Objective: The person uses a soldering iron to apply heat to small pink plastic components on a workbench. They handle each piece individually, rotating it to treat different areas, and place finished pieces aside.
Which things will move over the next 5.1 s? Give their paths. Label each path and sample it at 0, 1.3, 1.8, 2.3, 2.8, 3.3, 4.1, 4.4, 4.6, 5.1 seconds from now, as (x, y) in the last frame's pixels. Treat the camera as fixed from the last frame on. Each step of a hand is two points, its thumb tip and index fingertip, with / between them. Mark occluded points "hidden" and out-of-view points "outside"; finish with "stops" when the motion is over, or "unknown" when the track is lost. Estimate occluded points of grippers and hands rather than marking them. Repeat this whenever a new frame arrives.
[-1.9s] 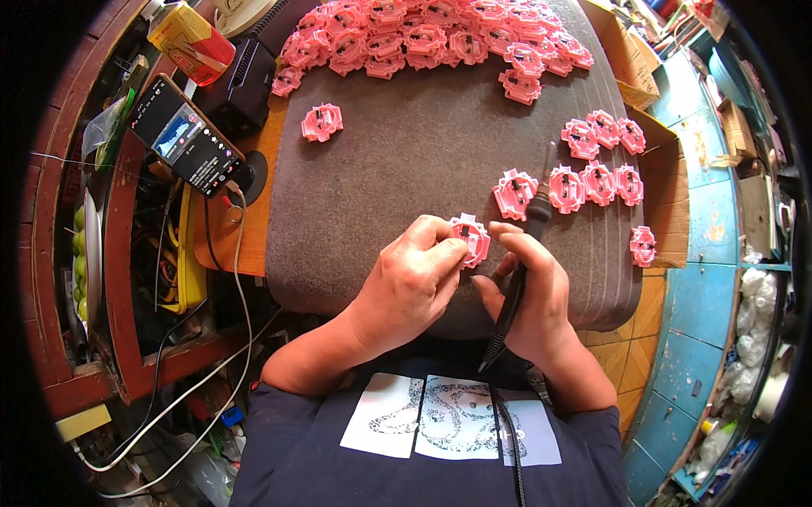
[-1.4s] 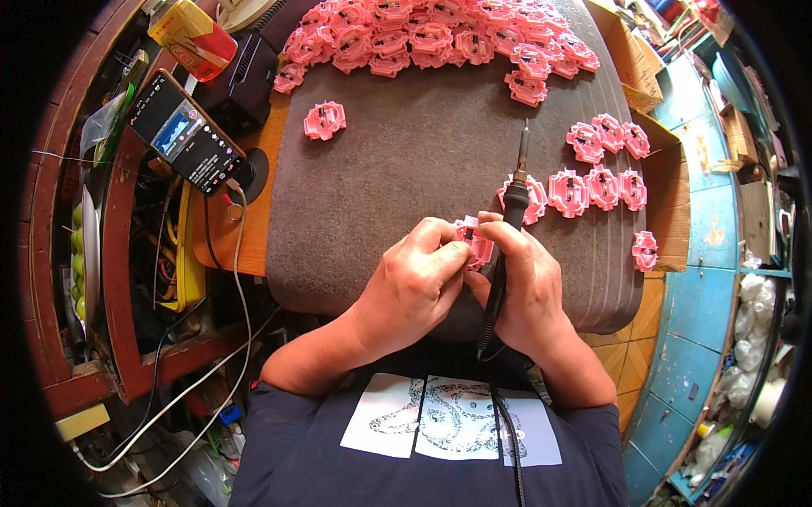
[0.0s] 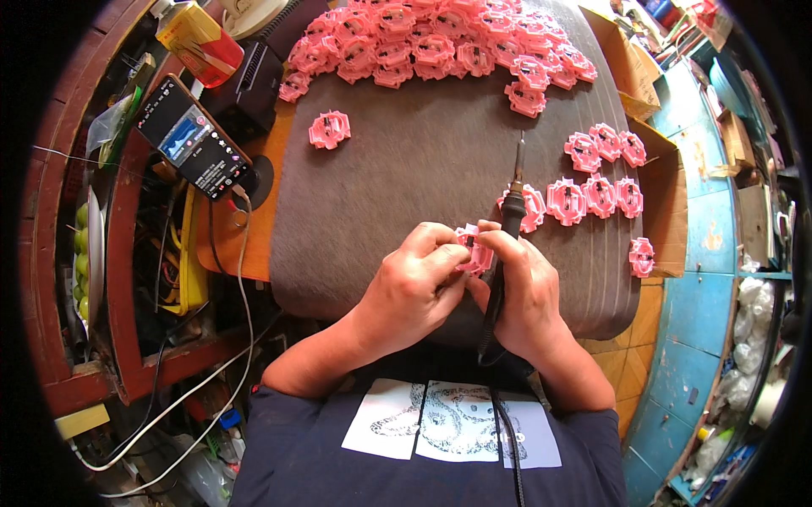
soldering iron: (510, 223) (525, 228) (529, 229) (530, 251) (526, 254) (515, 248) (543, 307) (531, 315) stops
pink plastic component: (329, 129) (471, 251) stops
left hand: (458, 272)/(466, 253) (470, 280)/(482, 255) (472, 275)/(487, 258) (477, 274)/(485, 259) (475, 272)/(485, 257) (468, 271)/(475, 257) (468, 262)/(465, 260) stops
right hand: (472, 277)/(483, 229) (493, 268)/(498, 247) (493, 269)/(506, 246) (486, 299)/(495, 273) (486, 297)/(493, 276) (481, 291)/(486, 265) (525, 348)/(550, 308) (521, 345)/(539, 318) stops

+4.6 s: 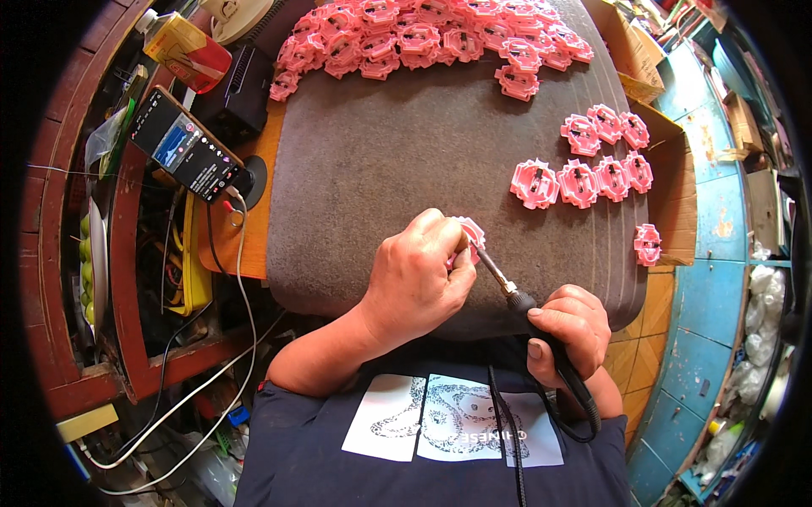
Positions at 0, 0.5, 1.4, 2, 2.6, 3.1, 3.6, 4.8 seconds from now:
soldering iron: (527, 308) (525, 307) (530, 306) (553, 273) (548, 266) (550, 273) (549, 273) (574, 280)
left hand: (466, 253)/(464, 247) (466, 253)/(462, 248) (465, 253)/(463, 248) (463, 251)/(459, 251) (461, 253)/(457, 253) (461, 254)/(457, 254) (459, 255)/(458, 255) (458, 281)/(451, 221)
right hand: (516, 338)/(532, 312) (518, 335)/(533, 311) (524, 330)/(539, 307) (528, 308)/(559, 281) (531, 294)/(554, 270) (532, 300)/(556, 277) (532, 302)/(557, 281) (547, 307)/(581, 288)

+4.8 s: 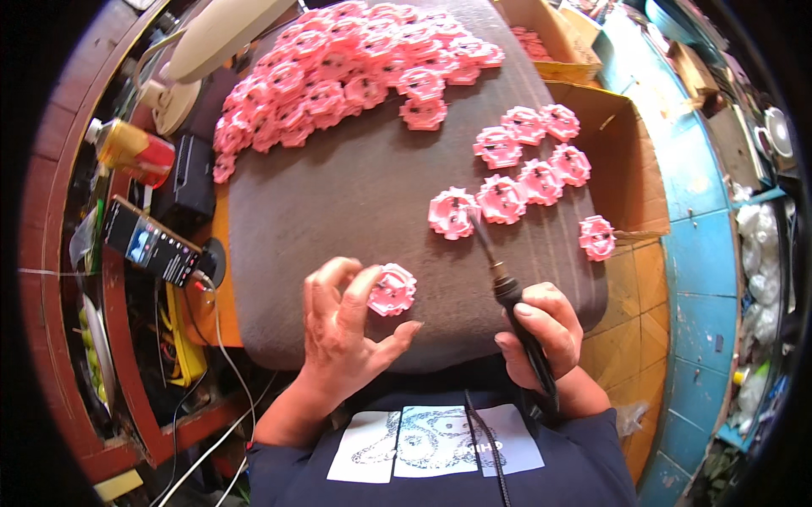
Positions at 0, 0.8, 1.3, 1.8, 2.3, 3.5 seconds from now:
soldering iron: (511, 299) (658, 229) (619, 244) (609, 237) (602, 235) (610, 239)
bunch of pink plastic components: (434, 66) (434, 66) (434, 66) (442, 66) (448, 64) (455, 254)
left hand: (406, 319)/(379, 269) (558, 191)/(558, 131) (567, 161)/(580, 136) (496, 70)/(473, 35) (484, 54)/(457, 35) (490, 188)/(501, 151)
right hand: (492, 330)/(517, 307) (627, 231)/(657, 209) (582, 267)/(609, 241) (571, 263)/(596, 237) (562, 264)/(588, 238) (578, 267)/(595, 235)

